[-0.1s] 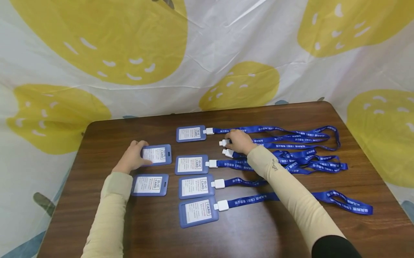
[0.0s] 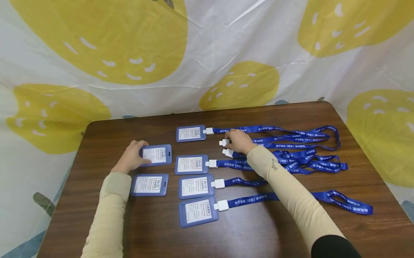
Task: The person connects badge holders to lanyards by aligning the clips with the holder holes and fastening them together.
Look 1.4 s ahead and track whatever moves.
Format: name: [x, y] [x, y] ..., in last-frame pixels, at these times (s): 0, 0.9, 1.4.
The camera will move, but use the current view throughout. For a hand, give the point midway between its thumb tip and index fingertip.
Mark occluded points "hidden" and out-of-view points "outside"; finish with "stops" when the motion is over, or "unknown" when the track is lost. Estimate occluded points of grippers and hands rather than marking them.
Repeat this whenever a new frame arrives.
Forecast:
blue badge holder: [156, 155] [165, 146] [177, 144]
left hand: [151, 151] [160, 143] [171, 140]

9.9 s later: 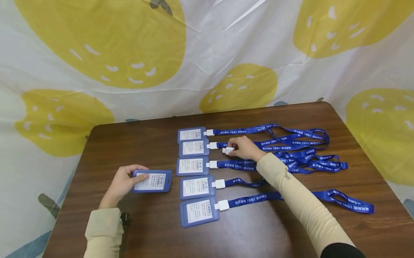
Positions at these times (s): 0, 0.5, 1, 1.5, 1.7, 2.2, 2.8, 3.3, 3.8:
blue badge holder: [153, 181] [157, 168] [173, 158] [187, 152] [192, 149] [199, 145] [202, 144] stops
left hand: [150, 170] [152, 159] [166, 149] [177, 145] [180, 142] [185, 140] [187, 140] stops
right hand: [224, 150] [222, 147] [222, 148] [219, 144] [218, 143] [217, 141] [215, 144] stops

